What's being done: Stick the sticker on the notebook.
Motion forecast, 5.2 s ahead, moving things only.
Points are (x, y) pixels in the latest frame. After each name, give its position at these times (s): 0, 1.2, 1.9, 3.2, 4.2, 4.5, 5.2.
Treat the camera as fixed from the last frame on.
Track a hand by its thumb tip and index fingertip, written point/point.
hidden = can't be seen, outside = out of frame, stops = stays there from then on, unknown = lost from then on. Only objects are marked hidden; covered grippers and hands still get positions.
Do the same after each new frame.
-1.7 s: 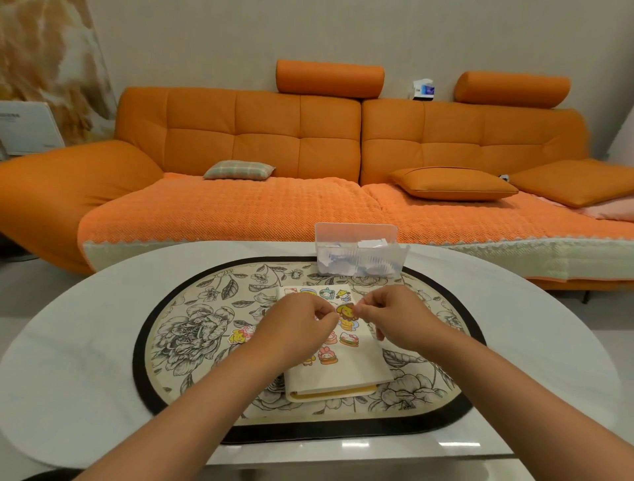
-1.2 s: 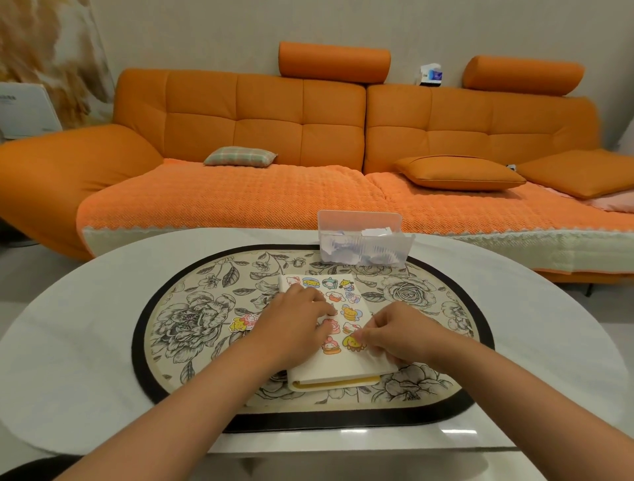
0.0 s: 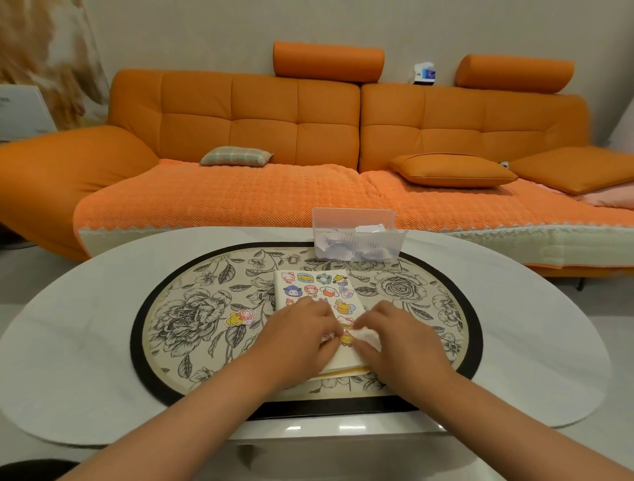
yellow sticker with pink bow: (235, 319) (235, 319) hidden (283, 282) (330, 279) (333, 283) (330, 275)
left hand: (343, 334)/(346, 327) (339, 364)/(338, 334) (260, 297)/(269, 282) (289, 283)/(289, 281) (328, 278)/(328, 279) (330, 283)/(330, 289) (327, 275)/(332, 281)
right hand: (348, 337)/(347, 317) (358, 365)/(353, 344) (294, 312)/(287, 296) (288, 277)/(285, 292) (333, 278)/(331, 284) (335, 285)/(336, 289) (332, 276)/(335, 279)

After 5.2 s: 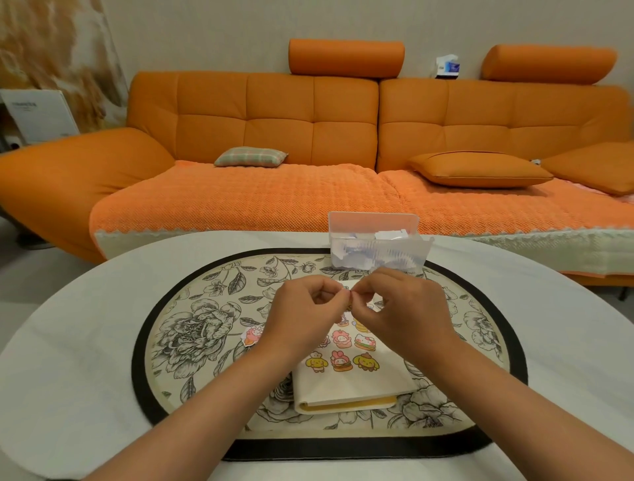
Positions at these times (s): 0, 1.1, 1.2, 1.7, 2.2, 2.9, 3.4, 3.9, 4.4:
left hand: (346, 291)/(351, 299) (340, 283)/(344, 284) (342, 282)/(346, 282) (341, 283)/(344, 286) (344, 291)/(348, 294) (342, 286)/(345, 290) (348, 290)/(350, 294) (353, 285)/(345, 276) (351, 286)/(357, 290)

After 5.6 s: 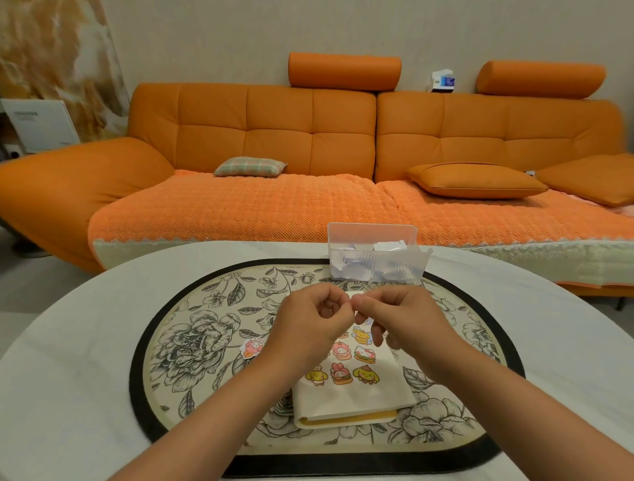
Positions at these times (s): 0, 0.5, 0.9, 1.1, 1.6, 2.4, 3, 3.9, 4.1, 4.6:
yellow sticker with pink bow: (353, 304) (355, 297) (334, 294) (317, 293) (287, 277) (316, 302) (348, 282) (375, 317) (377, 321) (394, 358)
left hand: (350, 303)/(352, 313) (353, 295)/(353, 301) (333, 291)/(335, 303) (312, 289)/(314, 301) (290, 275)/(293, 288) (314, 302)/(317, 312) (344, 290)/(348, 298) (366, 316)/(360, 326) (369, 317)/(362, 328) (355, 338)/(362, 334)
right hand: (355, 297)/(353, 312) (359, 291)/(356, 306) (349, 284)/(350, 302) (351, 277)/(345, 289) (348, 232)/(352, 228) (328, 304)/(331, 301) (357, 282)/(355, 292) (372, 308)/(377, 315) (375, 312)/(385, 322) (388, 347)/(402, 362)

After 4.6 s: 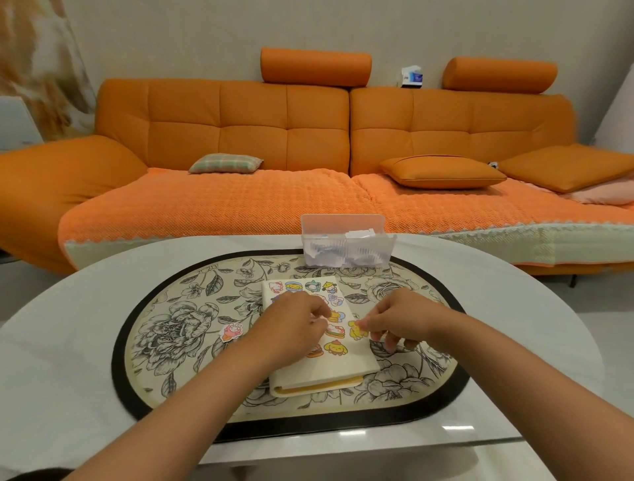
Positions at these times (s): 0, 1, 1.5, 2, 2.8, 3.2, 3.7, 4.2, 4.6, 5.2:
yellow sticker with pink bow: (358, 329) (354, 344) stops
left hand: (325, 316)/(332, 313) (336, 329)/(343, 317) (338, 331)/(347, 323) (345, 341)/(356, 333) (351, 370)/(365, 346) (353, 356)/(354, 334) (351, 368)/(349, 325) (308, 325)/(315, 301) (229, 327)/(228, 303) (223, 333)/(228, 315)
right hand: (354, 322)/(367, 335) (349, 338)/(361, 347) (347, 340)/(358, 341) (377, 320)/(366, 318) (369, 354)/(347, 329) (376, 360)/(356, 341) (370, 359)/(348, 329) (328, 320)/(315, 306) (241, 324)/(238, 310) (222, 322)/(231, 327)

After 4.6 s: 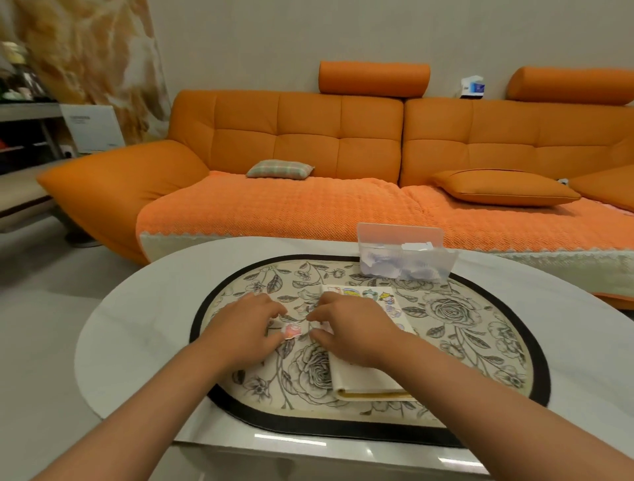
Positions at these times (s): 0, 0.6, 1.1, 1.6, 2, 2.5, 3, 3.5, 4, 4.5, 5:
pink cartoon sticker: (291, 331) (287, 328) (302, 298) (342, 278) (362, 289) (366, 293) (367, 294) (368, 288) (367, 274) (360, 273) (366, 277)
left hand: (292, 325)/(291, 303) (286, 331)/(290, 314) (288, 300)/(291, 306) (338, 276)/(338, 277) (358, 281)/(360, 278) (372, 292)/(367, 291) (369, 294)/(370, 297) (369, 287)/(371, 292) (368, 276)/(368, 278) (364, 275)/(364, 282) (368, 280)/(370, 284)
right hand: (305, 324)/(301, 310) (286, 320)/(292, 326) (300, 293)/(300, 296) (351, 273)/(346, 272) (370, 288)/(369, 285) (375, 293)/(372, 297) (369, 294)/(372, 300) (372, 289)/(372, 290) (375, 275)/(372, 278) (371, 272)/(369, 279) (373, 277)/(373, 282)

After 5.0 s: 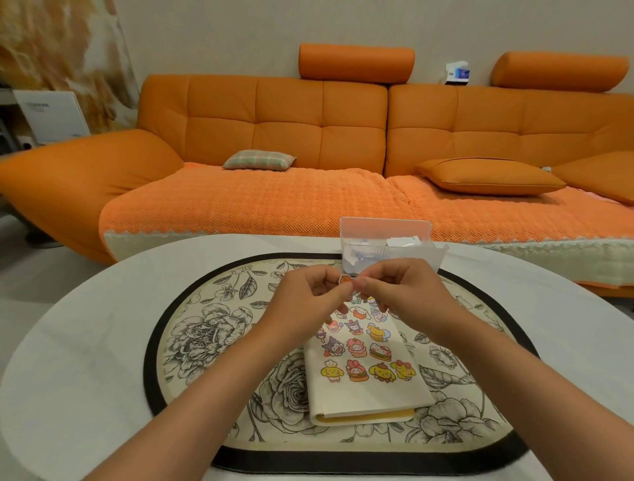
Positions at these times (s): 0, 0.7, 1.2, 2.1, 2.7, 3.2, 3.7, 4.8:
pink cartoon sticker: (347, 281) (344, 282) (346, 282) (346, 281) (349, 283) (349, 283) (329, 283) (329, 283)
left hand: (350, 284)/(351, 290) (345, 283)/(346, 296) (347, 285)/(349, 295) (351, 283)/(352, 294) (348, 287)/(351, 297) (341, 283)/(352, 289) (331, 282)/(331, 288) (323, 289)/(324, 304)
right hand: (355, 281)/(354, 287) (354, 281)/(355, 297) (357, 282)/(350, 297) (356, 281)/(349, 286) (357, 283)/(350, 292) (355, 276)/(351, 286) (352, 275)/(352, 288) (339, 303)/(339, 289)

